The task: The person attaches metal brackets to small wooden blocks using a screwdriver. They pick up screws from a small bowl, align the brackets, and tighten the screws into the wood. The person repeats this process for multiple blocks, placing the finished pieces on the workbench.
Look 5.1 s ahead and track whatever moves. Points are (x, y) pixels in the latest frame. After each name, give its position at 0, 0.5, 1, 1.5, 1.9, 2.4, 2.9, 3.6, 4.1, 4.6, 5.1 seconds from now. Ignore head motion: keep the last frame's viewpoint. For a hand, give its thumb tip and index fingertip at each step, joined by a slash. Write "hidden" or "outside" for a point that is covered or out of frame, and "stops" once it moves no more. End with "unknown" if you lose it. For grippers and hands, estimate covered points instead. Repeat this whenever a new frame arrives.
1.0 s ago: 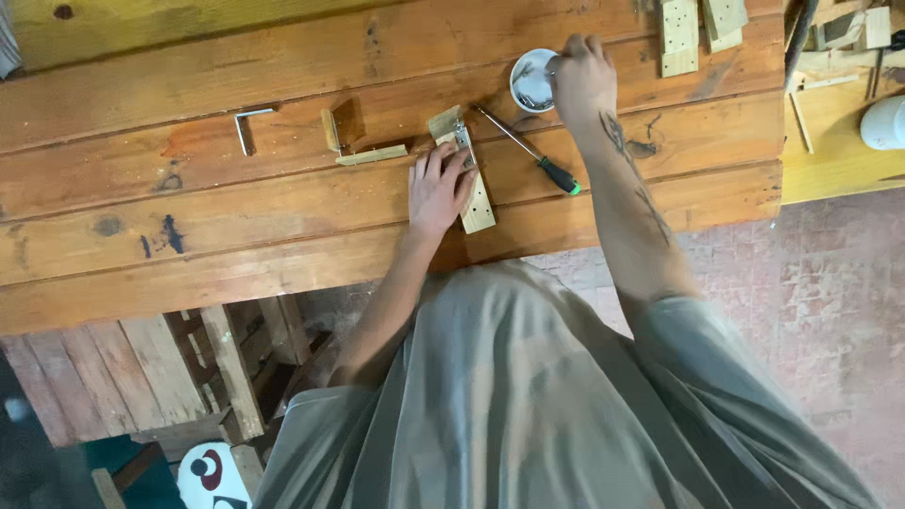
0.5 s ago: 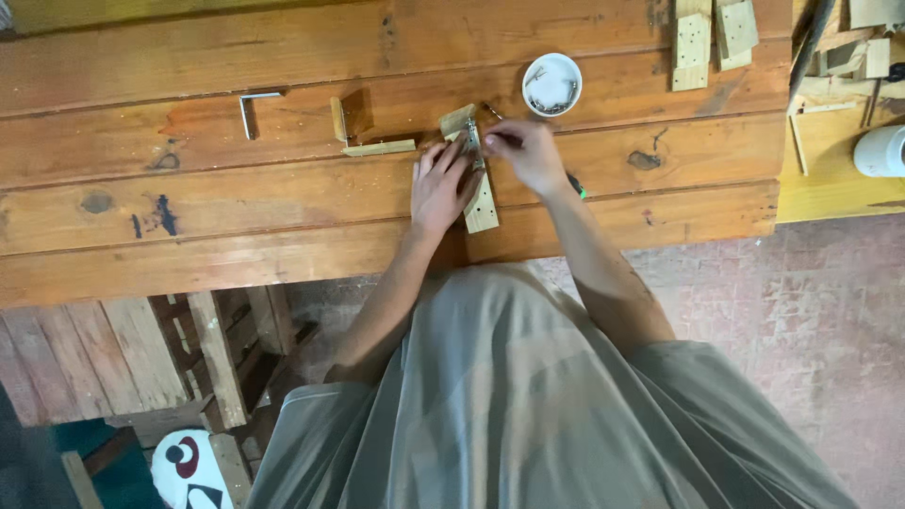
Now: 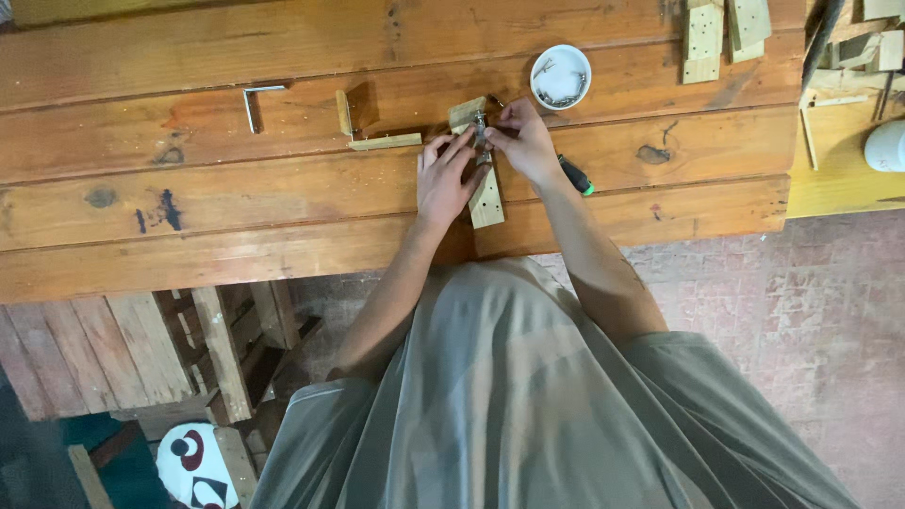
screwdriver with black and green handle: (561, 163) (561, 163) (561, 163) (600, 150) (570, 135) (514, 126) (495, 117) (495, 99) (492, 114) (492, 97) (506, 108)
left hand: (487, 164)/(475, 158) (482, 147)/(478, 129) (484, 135)/(480, 128) (483, 134)/(477, 132) stops
right hand: (489, 130)/(501, 118) (480, 130)/(500, 114) (495, 134)/(513, 124) (590, 163)/(615, 134) (555, 125)/(587, 110) (506, 121)/(528, 108) (502, 123)/(487, 71) (499, 103)/(498, 81) (492, 128)/(498, 105) (484, 106)/(507, 86) (496, 110)/(519, 100)

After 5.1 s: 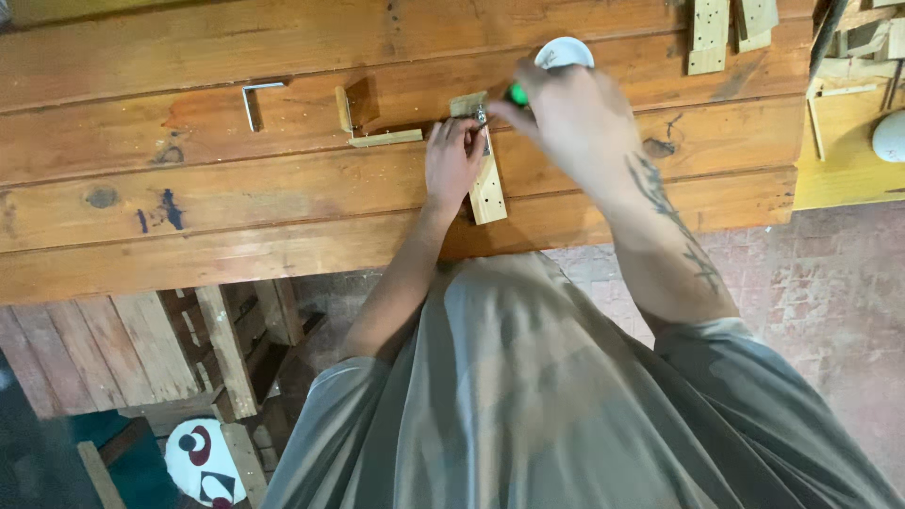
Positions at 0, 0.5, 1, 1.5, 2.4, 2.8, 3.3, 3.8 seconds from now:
screwdriver with black and green handle: (511, 99) (501, 106) (526, 112) (606, 145) (525, 81) (525, 81) hidden hidden
L-shaped wooden block assembly with metal bracket: (484, 161) (484, 162) (484, 161) (483, 160) (478, 156) (492, 146) (457, 129) (310, 43)
left hand: (483, 131)/(478, 128) (482, 131)/(479, 130) (481, 132)/(478, 127) (483, 135)/(479, 126) (494, 222)/(464, 166) (483, 220)/(469, 180) (448, 214)/(442, 193) (338, 137)/(317, 110)
right hand: (499, 101)/(523, 90) (500, 98)/(517, 95) (520, 122)/(542, 92) (625, 135)/(628, 153) (507, 116)/(467, 99) (535, 110)/(526, 93) (494, 85)/(489, 80) outside

